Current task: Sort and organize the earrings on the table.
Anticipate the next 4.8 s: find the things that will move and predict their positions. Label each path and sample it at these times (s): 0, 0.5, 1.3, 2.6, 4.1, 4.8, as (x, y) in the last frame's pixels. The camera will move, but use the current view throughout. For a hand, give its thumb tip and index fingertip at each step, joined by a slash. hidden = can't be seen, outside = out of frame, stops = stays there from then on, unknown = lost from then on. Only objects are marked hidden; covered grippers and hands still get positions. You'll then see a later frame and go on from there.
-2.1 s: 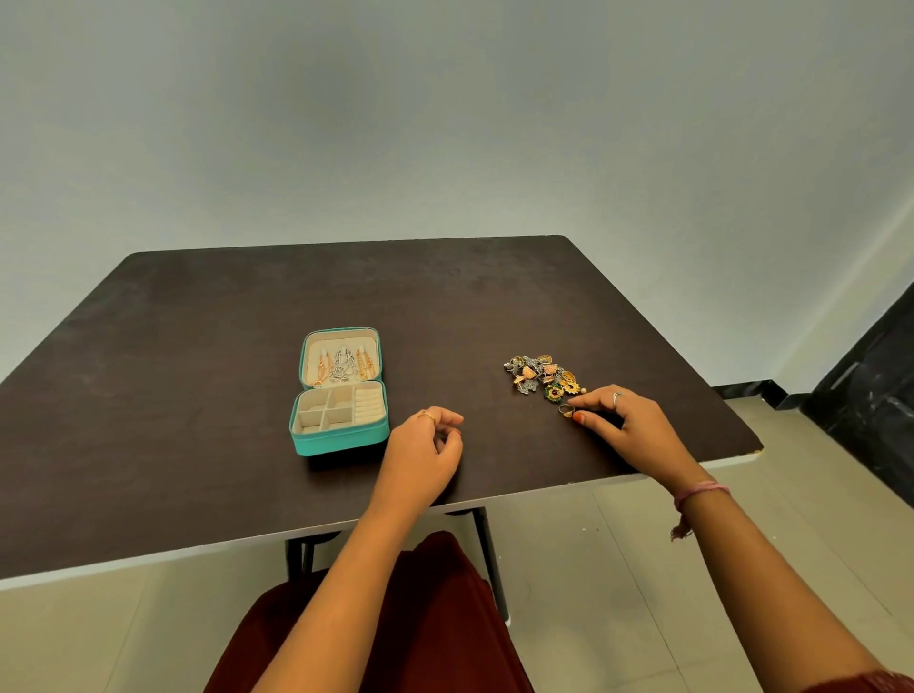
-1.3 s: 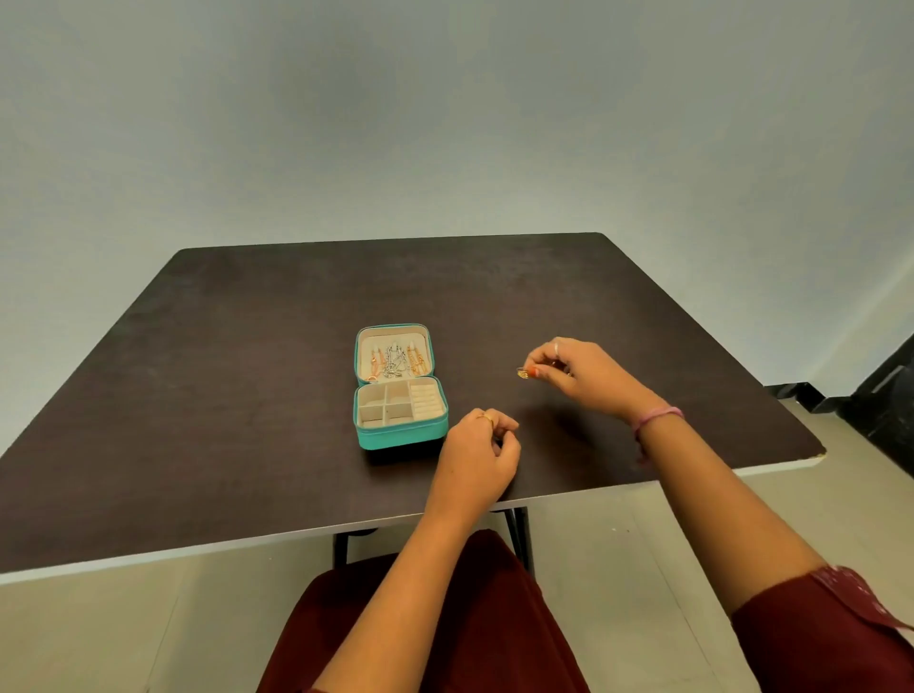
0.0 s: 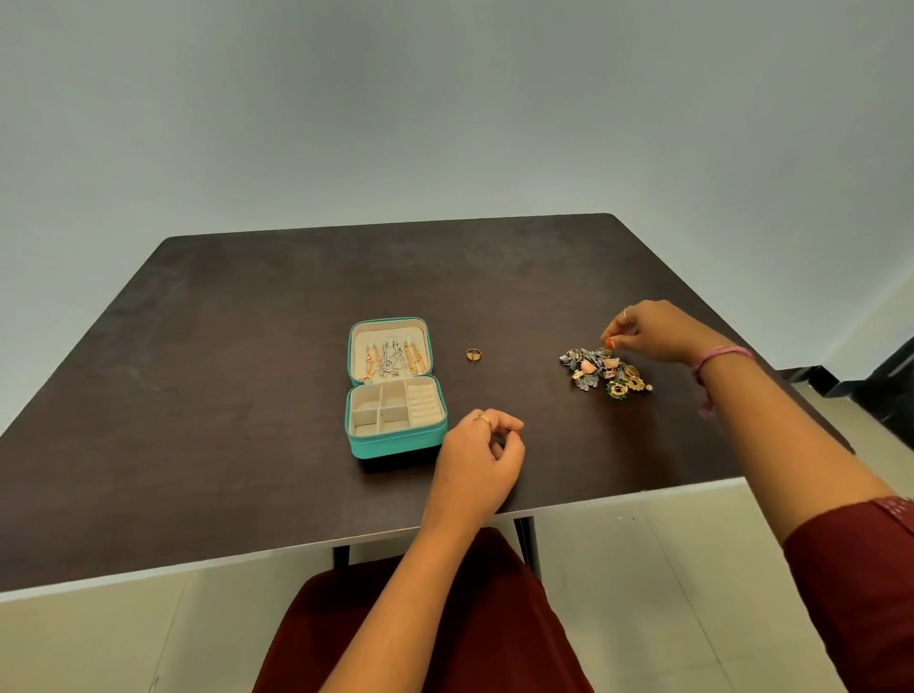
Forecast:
gold ring: hidden (610, 349) (571, 345) (477, 377) stops
gold ring: hidden hidden hidden hidden (586, 332) (516, 375)
right hand: (611, 342)/(605, 344) (612, 347)/(610, 349) (575, 356)/(573, 344) (491, 367)/(479, 357) (588, 319)/(589, 330) (518, 374)/(512, 363)

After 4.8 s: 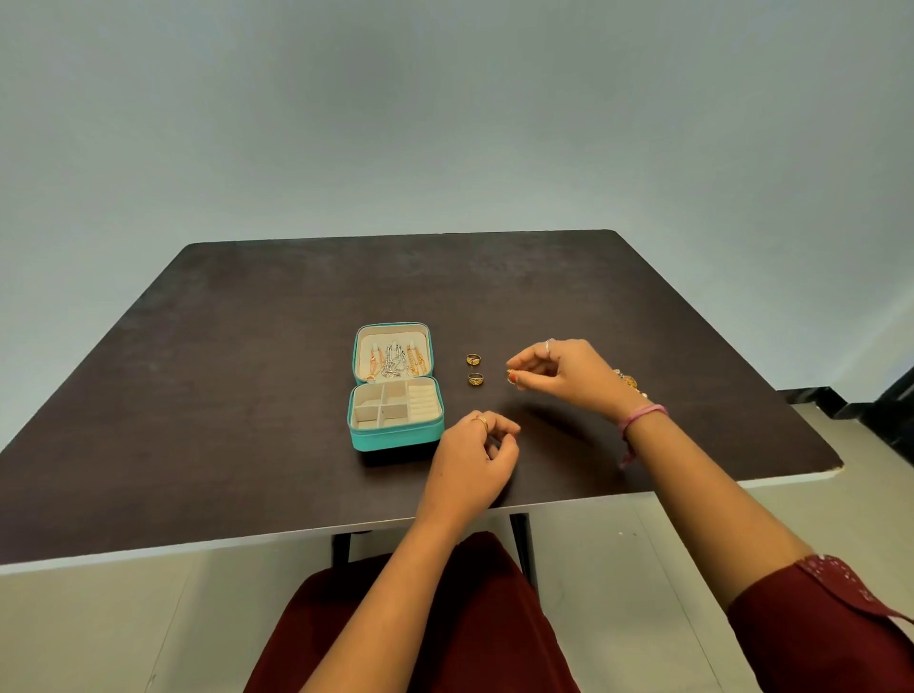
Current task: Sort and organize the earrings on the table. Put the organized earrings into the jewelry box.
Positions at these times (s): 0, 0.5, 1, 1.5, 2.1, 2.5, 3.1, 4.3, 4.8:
gold ring: (513, 379) (478, 403) stops
gold ring: hidden hidden hidden hidden (634, 384) (570, 393) (483, 430) stops
left hand: (510, 435)/(521, 429) (510, 434)/(521, 428) (510, 435)/(520, 430) (509, 436)/(522, 430) (511, 436)/(521, 432) (495, 434)/(487, 463) (490, 453)/(482, 476) (459, 417)/(448, 457) (399, 395)/(364, 358)
right hand: (514, 378)/(509, 367) (484, 402)/(476, 395) (592, 354)/(582, 345) (627, 382)/(623, 371) (629, 383)/(634, 372) (571, 402)/(569, 395) (502, 424)/(484, 407) (547, 404)/(529, 394) (474, 442)/(481, 418)

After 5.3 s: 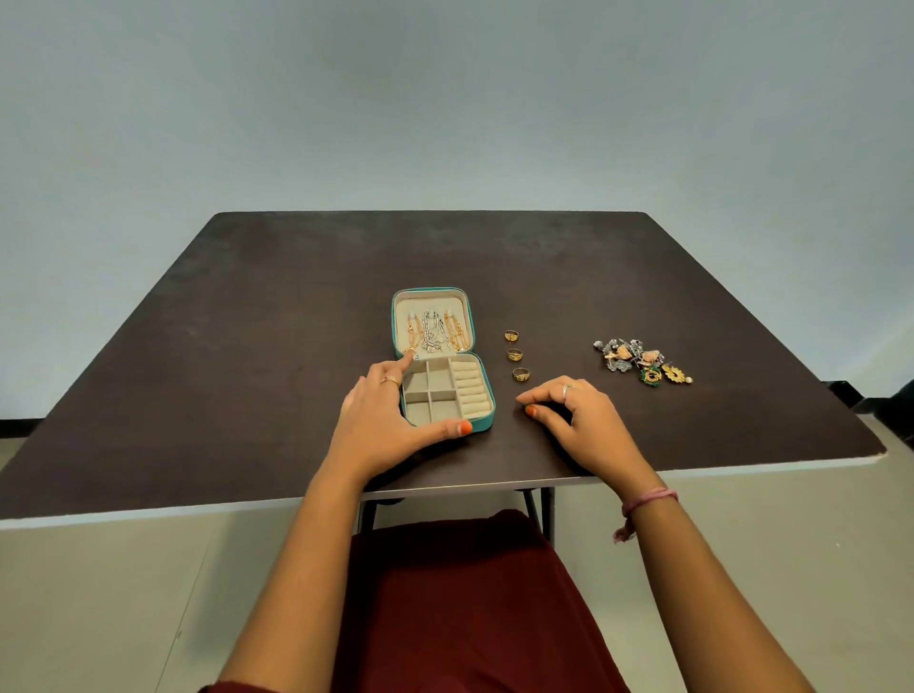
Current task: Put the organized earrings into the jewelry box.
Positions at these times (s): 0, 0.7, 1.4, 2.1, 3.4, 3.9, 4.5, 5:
gold ring: (521, 374) (521, 374) (521, 374) hidden (471, 383) stops
gold ring: (513, 390) (485, 375) (465, 378) stops
left hand: (469, 419)/(408, 345) (467, 439)/(414, 359) stops
right hand: (530, 407)/(516, 397) (492, 380)/(492, 366) (464, 376)/(460, 364) (470, 372)/(469, 361) (475, 382)/(471, 391) (466, 382)/(466, 388) (476, 372)/(463, 367) (491, 361)/(470, 356)

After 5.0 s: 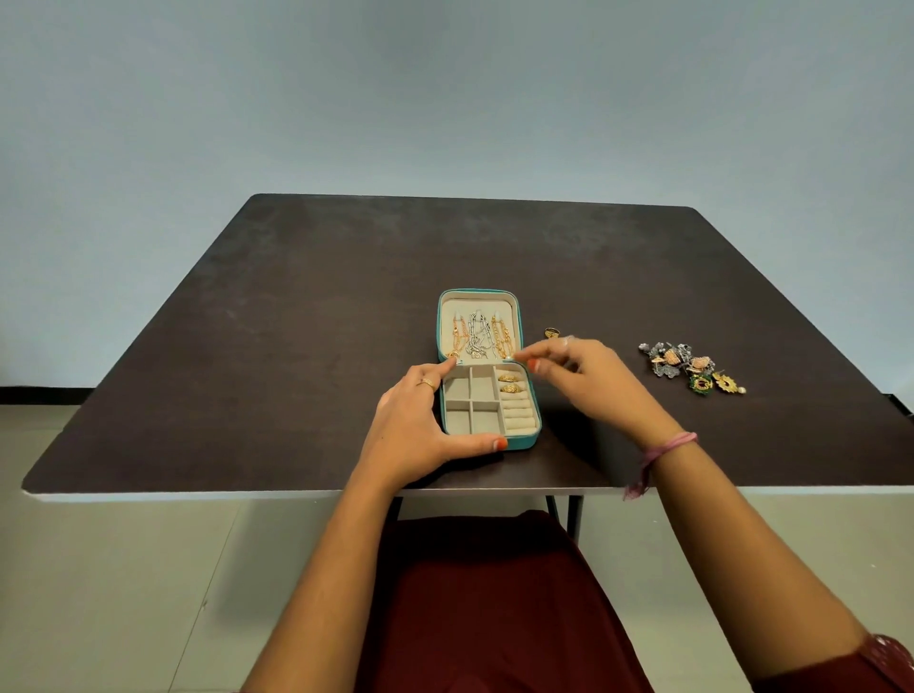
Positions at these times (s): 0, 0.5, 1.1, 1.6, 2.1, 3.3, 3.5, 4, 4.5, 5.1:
gold ring: (551, 333) (551, 333) (551, 333) (551, 333) (551, 333) (548, 351) (532, 392) (515, 416) (512, 417) (516, 403)
gold ring: hidden (554, 354) (524, 386) (511, 396) stops
right hand: (534, 361)/(513, 354) (562, 354)/(559, 345) (534, 381)/(523, 388) (514, 392)/(510, 399) (519, 399)/(515, 403) (550, 348)/(542, 352) (537, 390)/(528, 392) (515, 408)/(511, 411) (515, 411)/(525, 397) (535, 414)/(534, 383)

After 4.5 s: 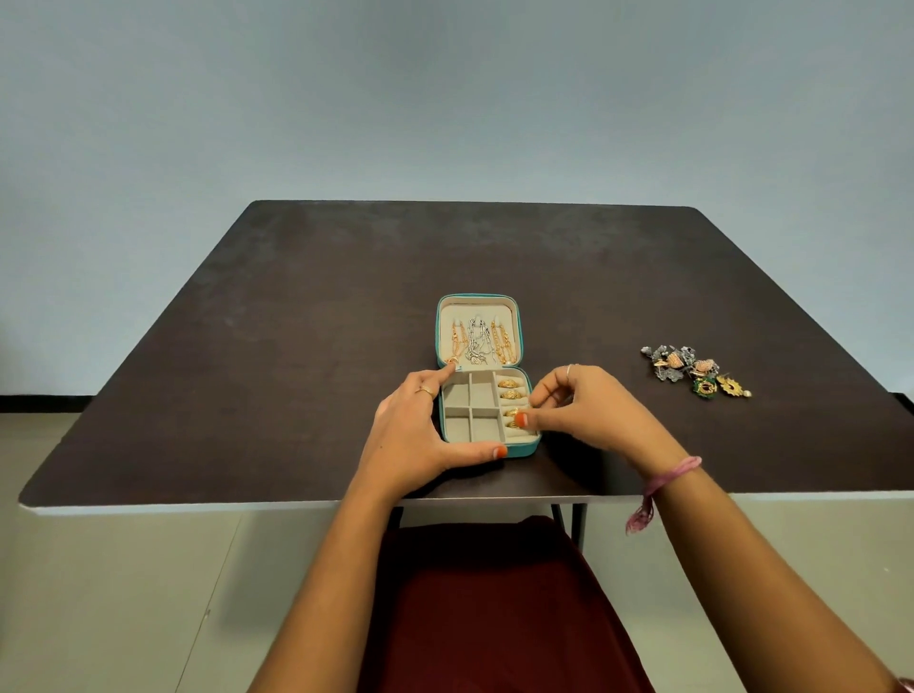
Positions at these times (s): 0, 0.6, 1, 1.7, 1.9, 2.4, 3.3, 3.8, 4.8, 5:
peach and gold bell earring: (673, 360) (673, 360) (673, 360) (673, 360) (673, 360) (673, 360) (675, 360) (674, 360) (662, 342) (656, 345)
peach and gold bell earring: (704, 366) (704, 366) (704, 366) (704, 366) (704, 366) (704, 366) hidden hidden (729, 357) (743, 352)
left hand: (506, 446)/(451, 355) (510, 442)/(454, 350) (517, 435)/(453, 354) (480, 322)/(447, 331) (518, 306)/(478, 289) (639, 367)/(620, 335) (667, 354)/(651, 358) (673, 356)/(657, 364) (660, 342)/(659, 326) (651, 344)/(658, 325)
right hand: (516, 418)/(526, 404) (536, 422)/(534, 390) (541, 409)/(533, 387) (565, 406)/(553, 391) (627, 420)/(612, 405) (737, 401)/(722, 390) (688, 372)/(686, 357) (696, 369)/(690, 366) (748, 347)/(733, 336) (762, 343)/(752, 332)

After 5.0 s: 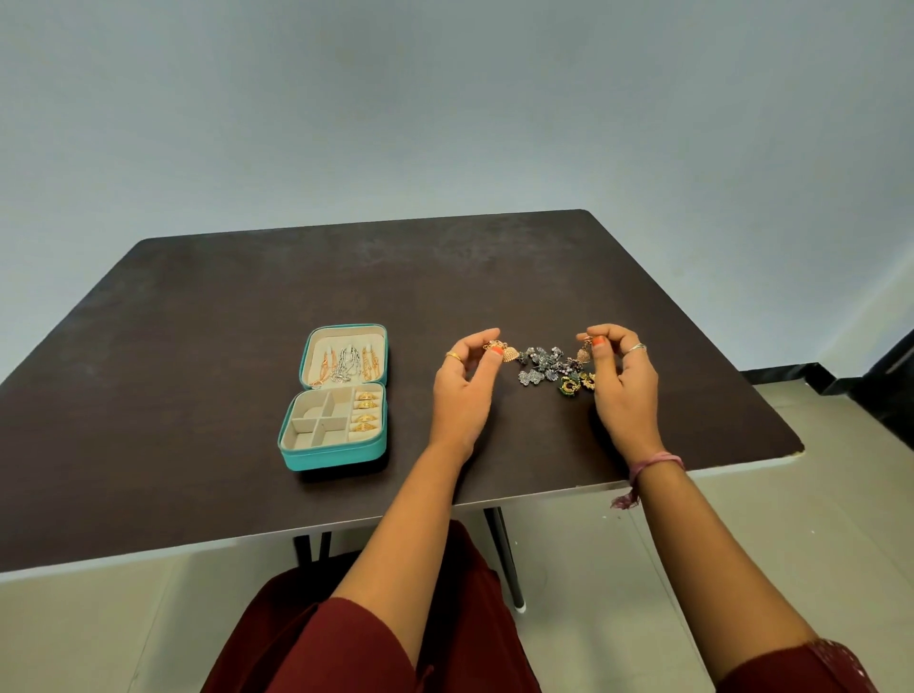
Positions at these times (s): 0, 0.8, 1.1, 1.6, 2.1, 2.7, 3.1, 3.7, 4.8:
peach and gold bell earring: (504, 350) (500, 389) (484, 387) (461, 394) (457, 387) (438, 374) (432, 373) (425, 382) (416, 394)
peach and gold bell earring: (583, 349) (522, 368) (513, 379) (478, 385) (472, 381) (457, 375) (466, 371) (457, 383) (440, 392)
left hand: (497, 350)/(501, 331) (494, 388)/(497, 367) (475, 380)/(490, 359) (451, 386)/(461, 361) (446, 378)/(452, 352) (429, 354)/(444, 334) (425, 354)/(441, 339) (427, 380)/(436, 363) (417, 381)/(424, 375)
right hand: (600, 338)/(586, 329) (531, 348)/(516, 338) (515, 356)/(498, 350) (483, 367)/(466, 362) (473, 367)/(455, 356) (462, 354)/(446, 343) (473, 349)/(458, 335) (460, 368)/(448, 351) (438, 376)/(431, 375)

